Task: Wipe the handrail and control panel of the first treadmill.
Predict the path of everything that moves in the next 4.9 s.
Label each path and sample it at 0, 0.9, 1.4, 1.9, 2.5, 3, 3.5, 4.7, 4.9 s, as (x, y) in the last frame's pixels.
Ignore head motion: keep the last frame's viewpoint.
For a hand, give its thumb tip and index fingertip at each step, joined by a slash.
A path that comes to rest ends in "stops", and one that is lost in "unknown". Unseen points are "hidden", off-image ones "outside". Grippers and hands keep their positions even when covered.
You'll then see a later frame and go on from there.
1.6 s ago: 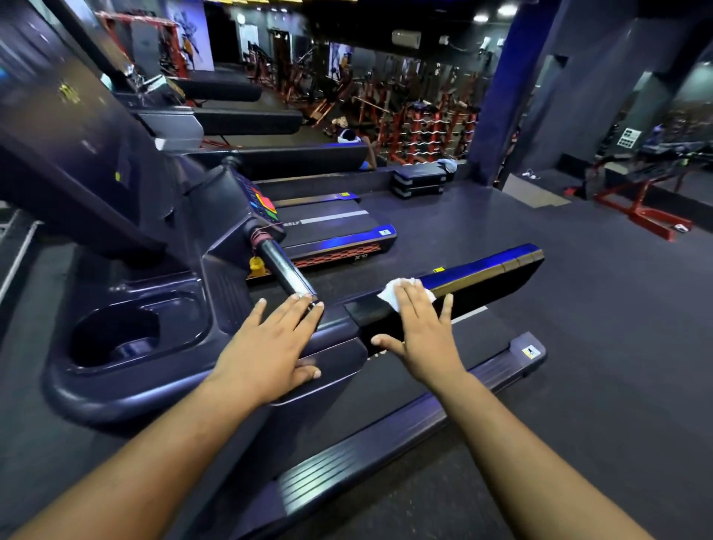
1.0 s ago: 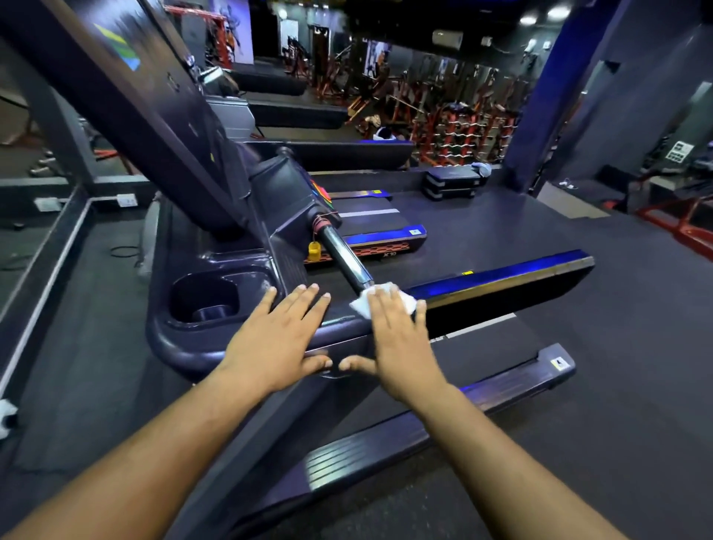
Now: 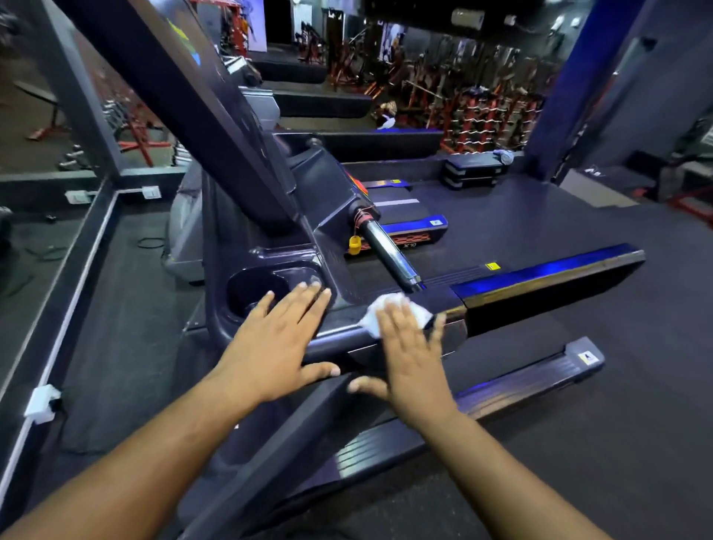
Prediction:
white cleaning wipe: (393, 312) (302, 319) (314, 275) (299, 264) (226, 281) (303, 285) (279, 295) (228, 327) (290, 311)
left hand: (339, 367)/(318, 296) (247, 370)/(225, 273) (273, 344)/(228, 268) (271, 345)/(223, 267) (276, 352)/(196, 266) (269, 351)/(206, 267) (275, 351)/(215, 271) stops
right hand: (348, 380)/(381, 308) (250, 395)/(297, 313) (293, 307)/(327, 259) (273, 289)/(309, 249) (212, 311)/(225, 263) (269, 317)/(313, 269) (267, 333)/(280, 294) (219, 401)/(237, 317) (271, 367)/(295, 305)

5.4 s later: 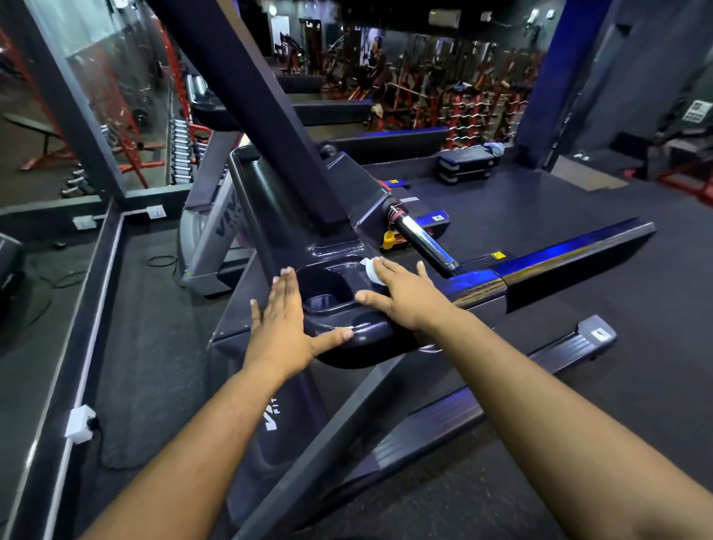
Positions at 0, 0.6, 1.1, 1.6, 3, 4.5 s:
white cleaning wipe: (373, 271) (375, 304) (431, 304) (448, 306) (441, 321) outside
left hand: (350, 330)/(286, 266) (349, 332)/(286, 269) (349, 329)/(288, 268) (377, 347)/(363, 294) (423, 314)/(430, 318) (709, 351)/outside
right hand: (355, 293)/(375, 256) (367, 361)/(371, 298) (395, 365)/(424, 303) (399, 366)/(441, 308) (452, 319)/(454, 316) outside

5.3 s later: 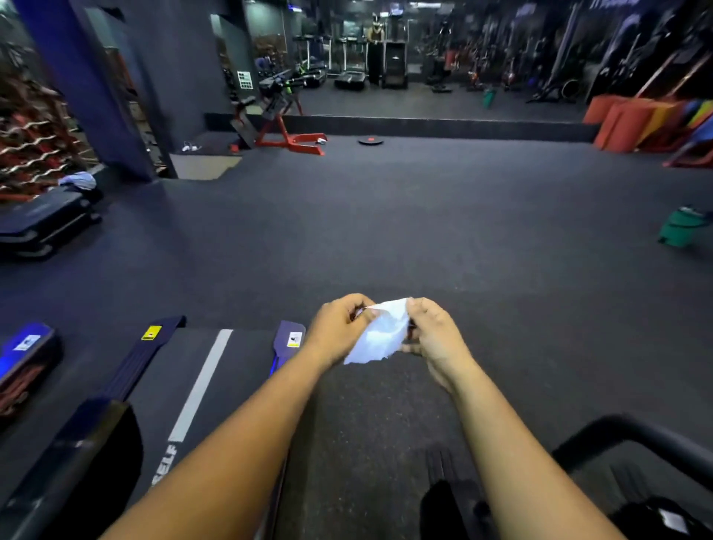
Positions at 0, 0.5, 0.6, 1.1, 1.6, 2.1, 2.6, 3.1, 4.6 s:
white cleaning wipe: (380, 331) (356, 252) (344, 238) (306, 216) (251, 210) (181, 225) (103, 276) outside outside
left hand: (377, 309)/(375, 316) (347, 236)/(351, 236) (338, 220)/(341, 222) (287, 201)/(286, 210) (249, 193)/(248, 200) (165, 217)/(166, 230) (79, 283)/(80, 289) outside unknown
right hand: (409, 302)/(399, 312) (364, 222)/(368, 234) (345, 230)/(352, 238) (317, 206)/(330, 208) (259, 196)/(246, 185) (168, 219)/(169, 219) (85, 259)/(95, 261) outside unknown

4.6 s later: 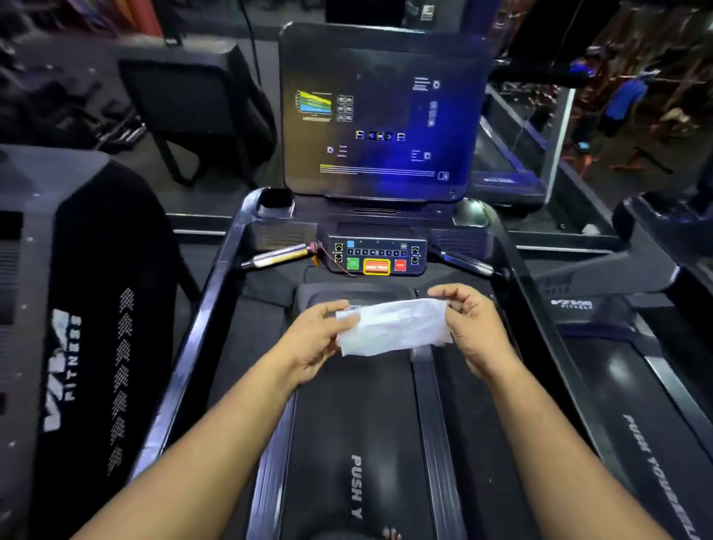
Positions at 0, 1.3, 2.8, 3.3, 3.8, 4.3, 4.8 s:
white cleaning wipe: (393, 326) (248, 431) (186, 416) (204, 374) (219, 329) (224, 294) (214, 288)
left hand: (357, 313)/(355, 312) (237, 424)/(225, 404) (147, 456)/(141, 426) (173, 399)/(162, 373) (190, 359)/(180, 337) stops
right hand: (446, 318)/(428, 297) (254, 428)/(255, 427) (149, 438)/(197, 411) (172, 391)/(209, 377) (196, 335)/(221, 337) (191, 302)/(226, 300) (207, 313)/(209, 293)

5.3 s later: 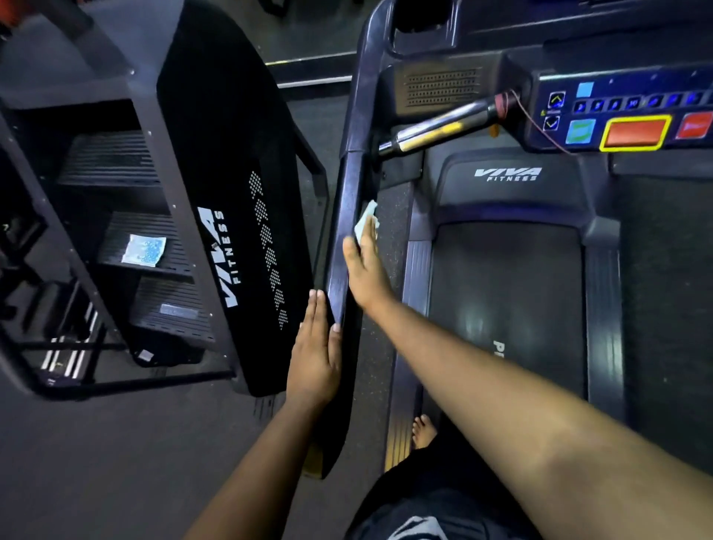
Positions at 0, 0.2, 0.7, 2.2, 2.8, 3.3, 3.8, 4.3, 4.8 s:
white cleaning wipe: (365, 223) (368, 246) (361, 286) (390, 290) (423, 153) (415, 141) (433, 130) (458, 126) (443, 130)
left hand: (335, 324)/(318, 292) (333, 347)/(318, 313) (326, 375)/(310, 340) (387, 291)/(381, 283) (406, 184)/(397, 173) (396, 182)/(382, 131) stops
right hand: (345, 243)/(367, 225) (342, 264)/(369, 246) (356, 307)/(360, 286) (393, 286)/(392, 279) (428, 146)/(417, 147) (416, 183)/(406, 142) (437, 176)/(426, 126) (451, 175)/(448, 122) (446, 174)/(429, 118)

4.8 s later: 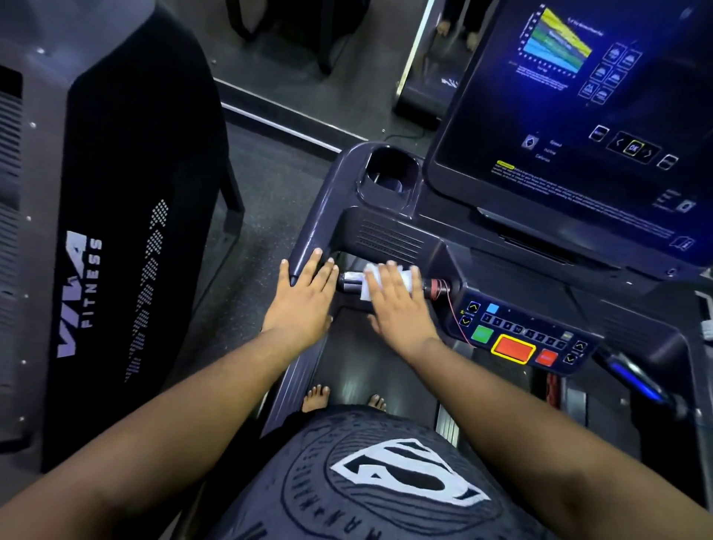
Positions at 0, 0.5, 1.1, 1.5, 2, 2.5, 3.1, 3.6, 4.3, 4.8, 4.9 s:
white cleaning wipe: (384, 283) (384, 280) (359, 278) (387, 282) (384, 282) (353, 286) (484, 261) (474, 267) (535, 282) (547, 295) (504, 282)
left hand: (332, 311)/(333, 263) (333, 311)/(333, 263) (332, 313)/(331, 264) (333, 312)/(333, 264) (334, 313)/(332, 263) (335, 313)/(333, 264) (440, 318)/(444, 260) (443, 327)/(447, 257) (470, 320)/(454, 251) (470, 321)/(454, 251) (464, 320)/(453, 253)
right hand: (376, 320)/(376, 269) (381, 308)/(397, 276) (361, 300)/(373, 273) (373, 286)/(391, 273) (366, 305)/(391, 277) (367, 283)/(352, 255) (482, 277)/(484, 244) (442, 299)/(463, 251) (500, 288)/(514, 266) (506, 309)/(532, 280) (471, 311)/(490, 271)

